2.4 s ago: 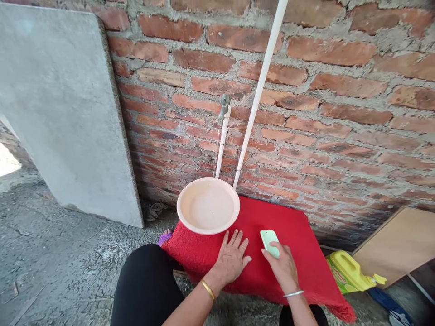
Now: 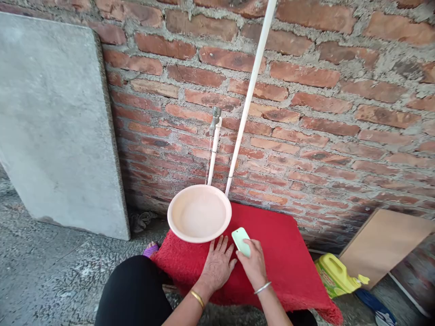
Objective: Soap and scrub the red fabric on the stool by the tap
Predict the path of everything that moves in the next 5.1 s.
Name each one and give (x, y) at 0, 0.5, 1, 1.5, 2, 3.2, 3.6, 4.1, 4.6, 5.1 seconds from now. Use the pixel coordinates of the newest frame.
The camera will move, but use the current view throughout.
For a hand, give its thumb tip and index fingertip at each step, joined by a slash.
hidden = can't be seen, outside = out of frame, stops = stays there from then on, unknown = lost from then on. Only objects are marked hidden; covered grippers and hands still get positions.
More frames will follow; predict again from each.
light green scrub brush: (242, 242) (264, 245) (266, 245) (241, 236) (247, 236) (253, 236) (249, 238) (253, 238) (288, 250) (279, 257)
right hand: (242, 251)/(243, 242) (262, 251)/(266, 245) (266, 251)/(267, 245) (238, 244)/(240, 235) (245, 243)/(248, 236) (251, 241)/(255, 236) (247, 244)/(251, 237) (250, 244)/(253, 238) (285, 256)/(287, 252) (278, 263)/(282, 258)

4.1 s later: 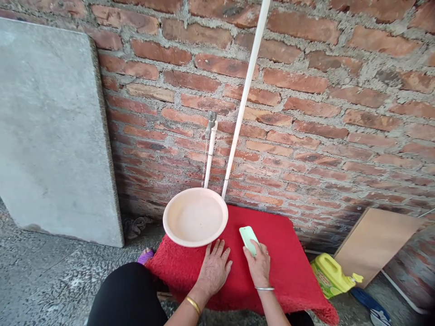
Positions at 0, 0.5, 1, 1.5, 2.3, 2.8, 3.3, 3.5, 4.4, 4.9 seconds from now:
light green scrub brush: (249, 240) (284, 251) (276, 258) (275, 259) (277, 256) (259, 250) (246, 249) (261, 252) (237, 251) (244, 253)
left hand: (230, 261)/(230, 249) (230, 261)/(230, 249) (231, 261)/(230, 249) (231, 261)/(230, 249) (235, 271)/(233, 251) (239, 272)/(237, 254) (232, 263)/(228, 248) (250, 285)/(246, 263) (228, 262)/(228, 248) (232, 266)/(231, 255)
right hand: (247, 246)/(250, 240) (281, 257)/(284, 254) (275, 264)/(279, 259) (274, 264)/(278, 258) (273, 261)/(278, 255) (254, 255)/(258, 249) (243, 256)/(247, 249) (255, 257)/(261, 250) (235, 259)/(238, 251) (240, 261)/(244, 254)

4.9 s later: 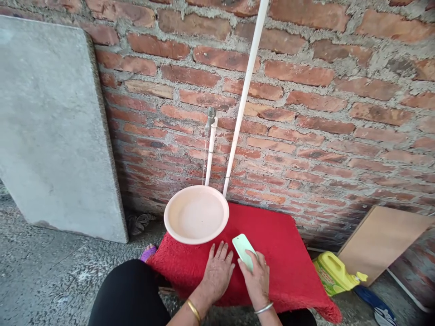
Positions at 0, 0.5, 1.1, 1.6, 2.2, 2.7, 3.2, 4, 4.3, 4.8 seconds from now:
light green scrub brush: (245, 251) (288, 263) (288, 262) (262, 254) (234, 254) (222, 248) (243, 240) (237, 218) (263, 245) (257, 217)
left hand: (232, 264)/(232, 252) (222, 253)/(222, 244) (222, 256)/(222, 245) (223, 257)/(222, 246) (236, 262)/(228, 237) (214, 256)/(216, 238) (237, 247)/(243, 235) (237, 223)/(236, 212) (262, 252)/(265, 239) (259, 223)/(258, 213)
right hand: (241, 259)/(245, 251) (281, 264)/(288, 261) (284, 265)/(291, 262) (265, 251)/(263, 252) (238, 259)/(233, 263) (282, 254)/(287, 248) (279, 253)/(283, 247) stops

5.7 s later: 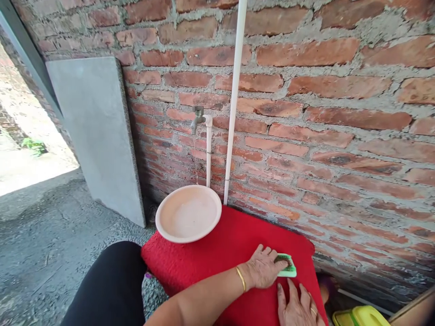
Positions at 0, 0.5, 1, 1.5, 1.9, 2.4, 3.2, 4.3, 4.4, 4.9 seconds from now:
light green scrub brush: (283, 265) (255, 246) (211, 251) (214, 255) (242, 246) (219, 239) (246, 235) (274, 254) (261, 237) (294, 267)
left hand: (281, 274)/(288, 263) (249, 254)/(256, 241) (204, 264)/(213, 250) (207, 268)/(214, 252) (239, 256)/(243, 243) (215, 249)/(219, 235) (244, 242)/(247, 230) (271, 262)/(275, 249) (260, 246)/(262, 234) (293, 275)/(298, 266)
right hand: (282, 288)/(291, 279) (283, 288)/(290, 280) (285, 289)/(290, 281) (285, 289)/(291, 282) (286, 290)/(291, 282) (285, 289)/(291, 282) (284, 289)/(290, 282) (285, 290)/(290, 282) (284, 289)/(289, 282) (296, 293)/(298, 285)

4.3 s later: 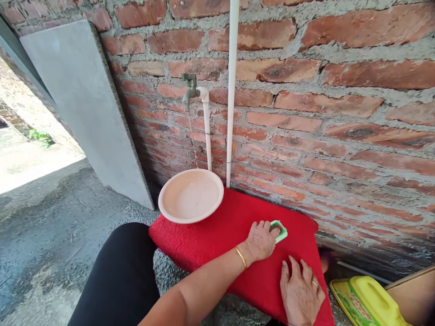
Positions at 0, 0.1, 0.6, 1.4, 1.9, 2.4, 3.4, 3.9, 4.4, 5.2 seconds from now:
light green scrub brush: (277, 232) (264, 217) (297, 244) (256, 245) (249, 270) (195, 238) (231, 267) (254, 274) (232, 238) (275, 233)
left hand: (274, 240)/(278, 228) (263, 226)/(266, 214) (295, 251)/(301, 243) (252, 258)/(259, 243) (244, 285)/(251, 266) (191, 249)/(196, 234) (224, 282)/(234, 263) (250, 290)/(257, 268) (228, 248)/(232, 233) (274, 244)/(277, 231)
right hand: (287, 264)/(292, 257) (286, 263)/(292, 257) (298, 267)/(300, 260) (311, 276)/(308, 268) (306, 271)/(303, 265) (303, 270)/(301, 263) (300, 270)/(299, 263) (301, 270)/(298, 264) (306, 273)/(302, 265) (326, 290)/(318, 278)

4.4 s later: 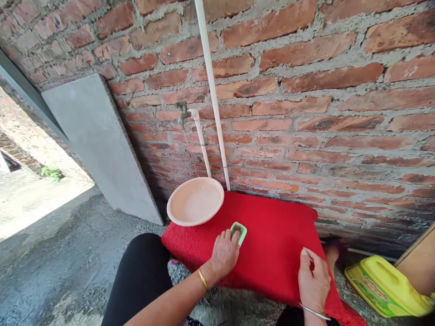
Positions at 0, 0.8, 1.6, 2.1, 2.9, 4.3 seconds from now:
light green scrub brush: (237, 235) (275, 225) (236, 226) (307, 252) (213, 229) (255, 201)
left hand: (234, 244)/(236, 230) (276, 235)/(277, 222) (233, 235)/(235, 223) (307, 266)/(310, 253) (213, 238)/(213, 225) (256, 207)/(255, 200)
right hand: (305, 253)/(303, 249) (324, 264)/(319, 257) (326, 267)/(320, 259) (329, 268)/(324, 261) (316, 261)/(320, 260) (308, 255)/(311, 257)

